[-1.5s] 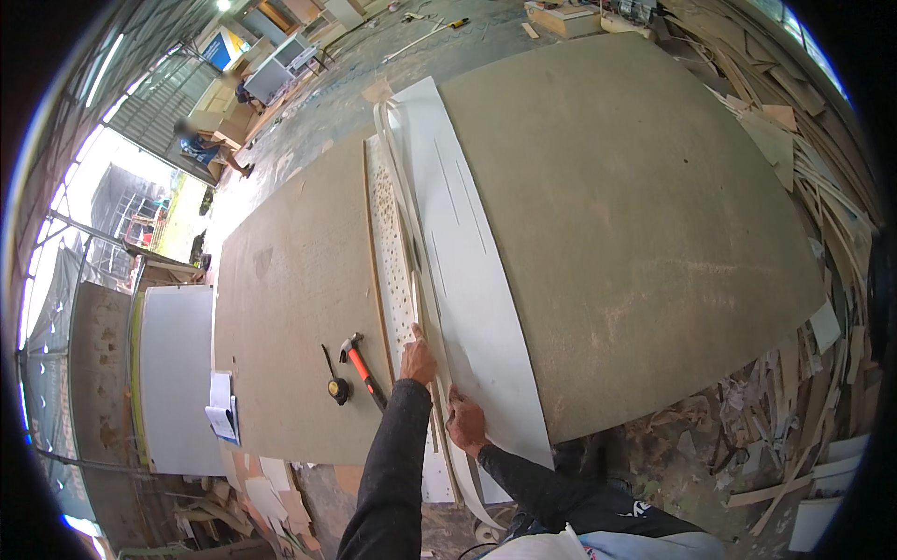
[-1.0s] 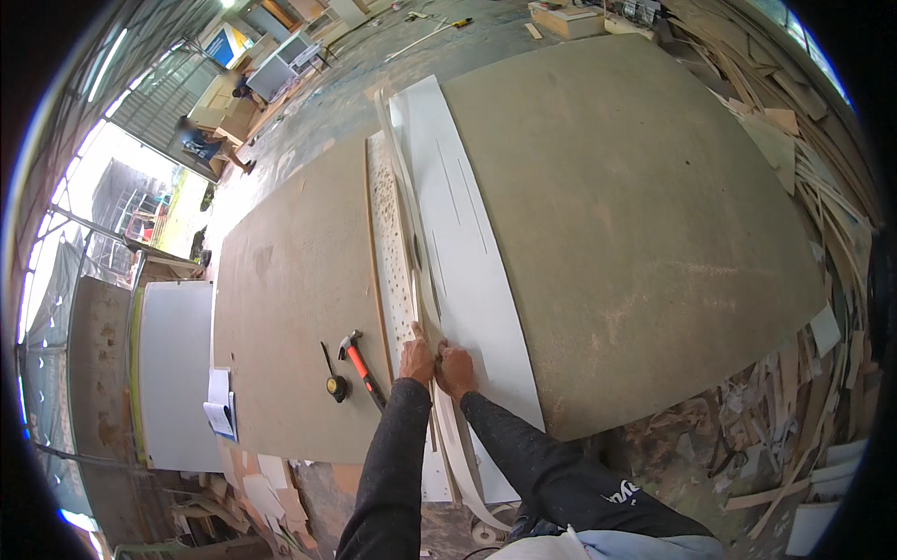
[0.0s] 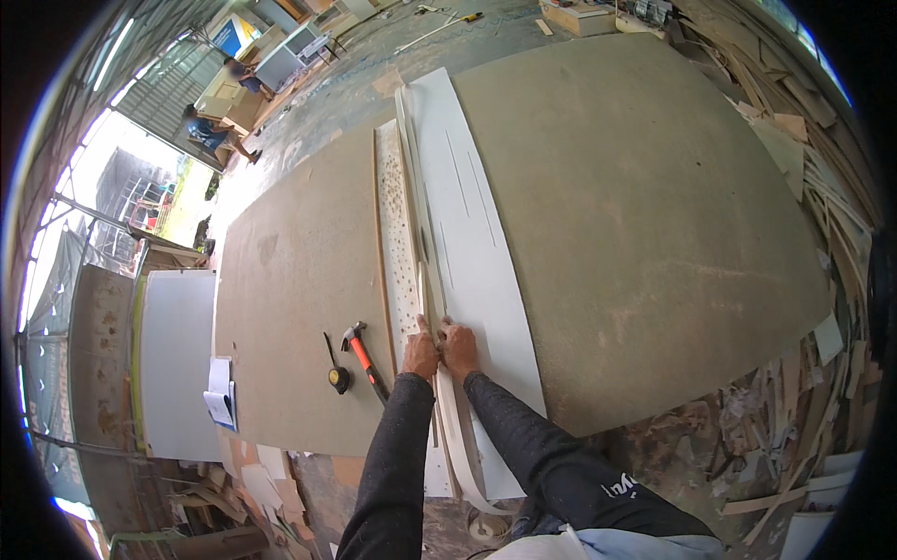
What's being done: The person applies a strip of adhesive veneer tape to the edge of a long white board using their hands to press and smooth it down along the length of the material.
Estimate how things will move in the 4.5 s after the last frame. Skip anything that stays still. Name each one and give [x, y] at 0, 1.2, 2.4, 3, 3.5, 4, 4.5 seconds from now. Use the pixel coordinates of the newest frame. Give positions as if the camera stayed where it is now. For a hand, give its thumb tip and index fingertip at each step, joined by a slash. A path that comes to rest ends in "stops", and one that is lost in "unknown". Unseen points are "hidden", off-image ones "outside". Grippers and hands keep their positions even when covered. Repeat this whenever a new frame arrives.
right hand: [440, 331]/[443, 328] [446, 368]/[447, 353] [446, 365]/[446, 350] [440, 356]/[445, 337] [450, 395]/[452, 372] [442, 380]/[448, 357] [439, 365]/[446, 343]

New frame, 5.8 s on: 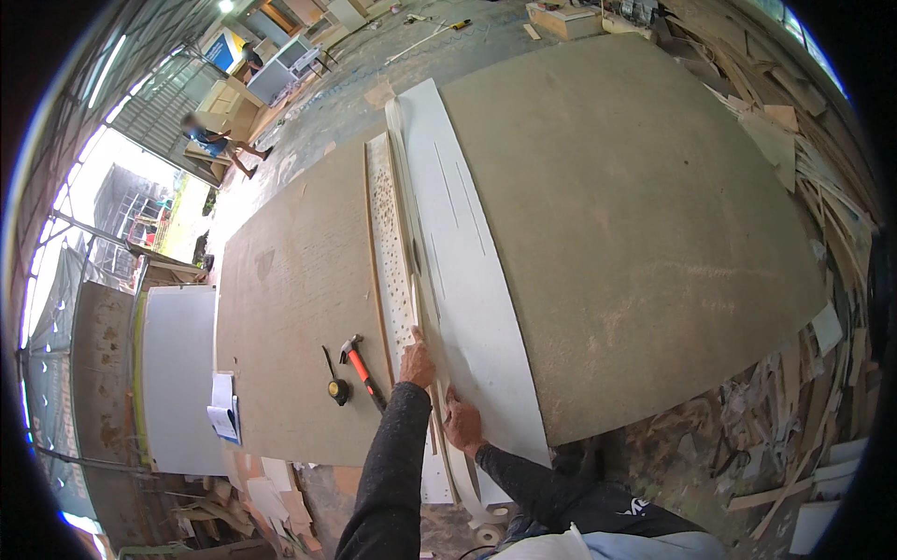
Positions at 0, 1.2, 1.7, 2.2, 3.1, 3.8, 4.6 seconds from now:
right hand: [449, 408]/[454, 383] [441, 365]/[450, 342] [446, 402]/[452, 378] [442, 402]/[450, 374] [451, 416]/[458, 390] stops

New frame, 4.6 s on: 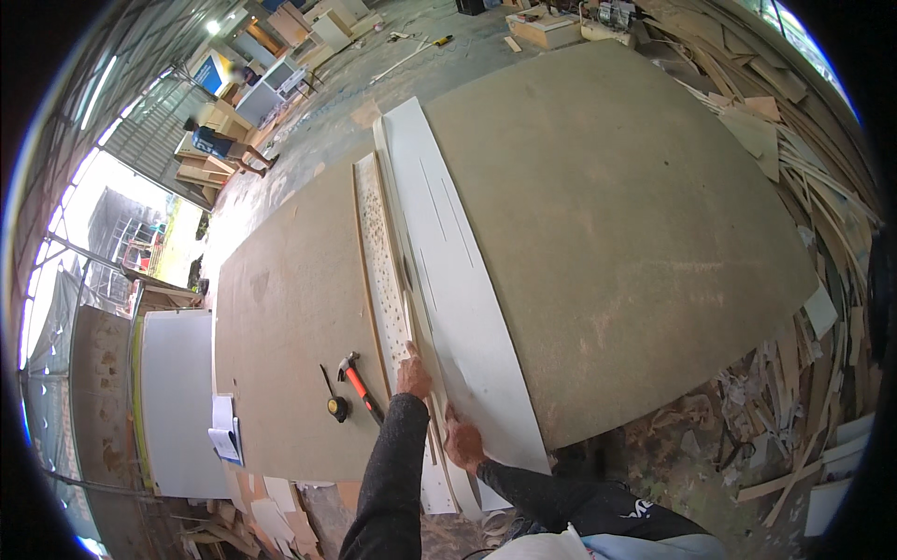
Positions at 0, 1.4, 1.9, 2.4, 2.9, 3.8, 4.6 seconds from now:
left hand: [416, 375]/[399, 348] [425, 369]/[404, 342] [420, 374]/[401, 347] [417, 376]/[401, 347] [424, 369]/[401, 342] [424, 368]/[401, 340] [432, 360]/[402, 340]
right hand: [442, 427]/[446, 400] [430, 383]/[442, 358] [439, 415]/[445, 391] [442, 426]/[448, 400] [432, 385]/[440, 359] [434, 387]/[441, 363] [429, 373]/[440, 351]

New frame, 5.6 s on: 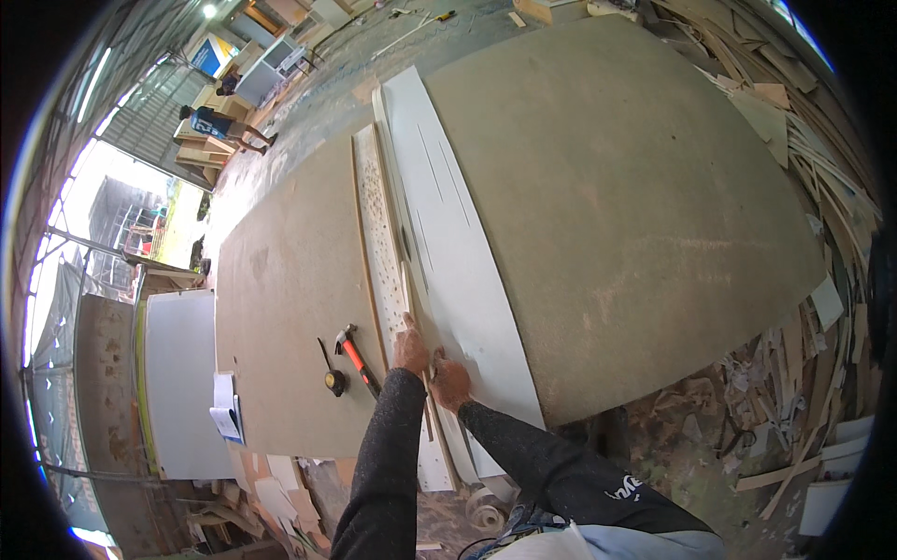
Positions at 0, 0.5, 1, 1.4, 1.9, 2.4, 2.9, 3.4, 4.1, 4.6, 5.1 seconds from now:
left hand: [418, 344]/[399, 316] [418, 335]/[400, 304] [415, 331]/[403, 307] [413, 332]/[401, 309] [420, 325]/[406, 302] [421, 325]/[408, 300] [420, 323]/[404, 299] [423, 324]/[408, 301] [425, 336]/[408, 308] stops
right hand: [435, 372]/[440, 347] [441, 372]/[439, 349] [444, 382]/[444, 349] [468, 466]/[472, 444] [502, 482]/[507, 461] [500, 488]/[493, 481] [488, 489]/[470, 498] [466, 440]/[472, 415] [458, 405]/[459, 384] [444, 361]/[441, 347] [451, 395]/[454, 374]

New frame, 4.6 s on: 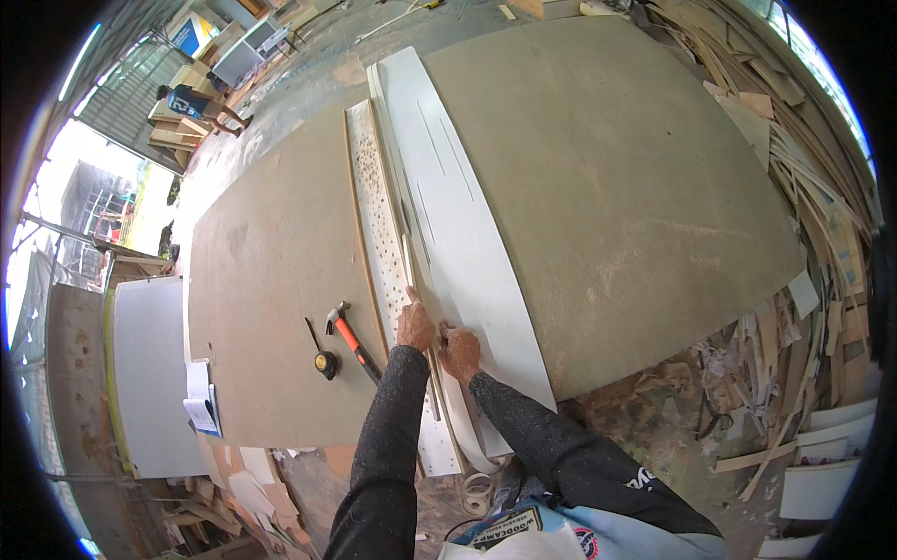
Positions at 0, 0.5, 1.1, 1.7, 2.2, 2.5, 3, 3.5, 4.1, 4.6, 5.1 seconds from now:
right hand: [443, 340]/[440, 326] [451, 375]/[454, 354] [443, 364]/[444, 350] [436, 326]/[438, 311] [440, 361]/[443, 340] [434, 343]/[440, 317] [443, 353]/[444, 336] [455, 402]/[457, 372] [445, 365]/[447, 343] [445, 359]/[445, 340] [454, 393]/[458, 367]

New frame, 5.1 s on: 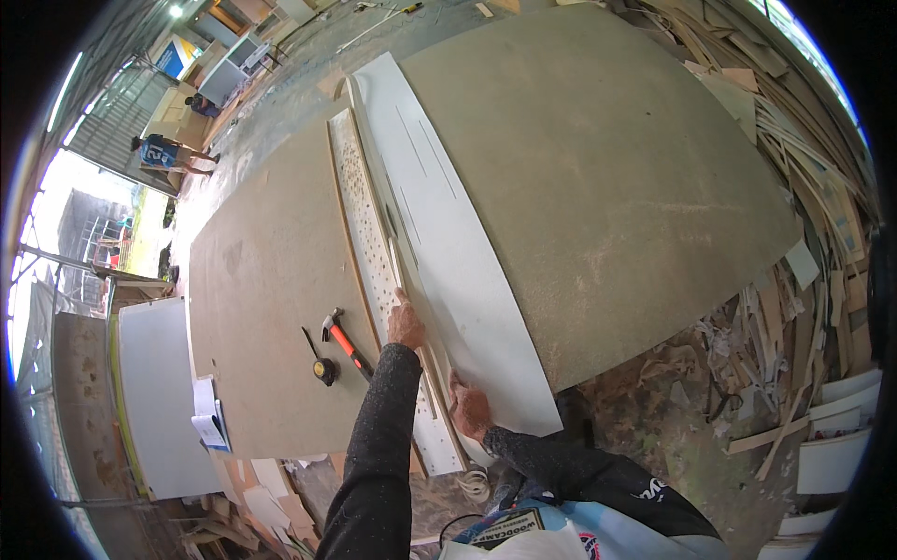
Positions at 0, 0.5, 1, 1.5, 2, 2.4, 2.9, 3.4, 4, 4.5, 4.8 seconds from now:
right hand: [453, 391]/[455, 365] [438, 346]/[438, 330] [441, 363]/[441, 346] [455, 395]/[456, 373] [436, 344]/[436, 320] [451, 388]/[452, 364] [439, 373]/[443, 350] [437, 356]/[438, 340] [436, 366]/[435, 343] [427, 320]/[428, 317] [433, 335]/[431, 316]

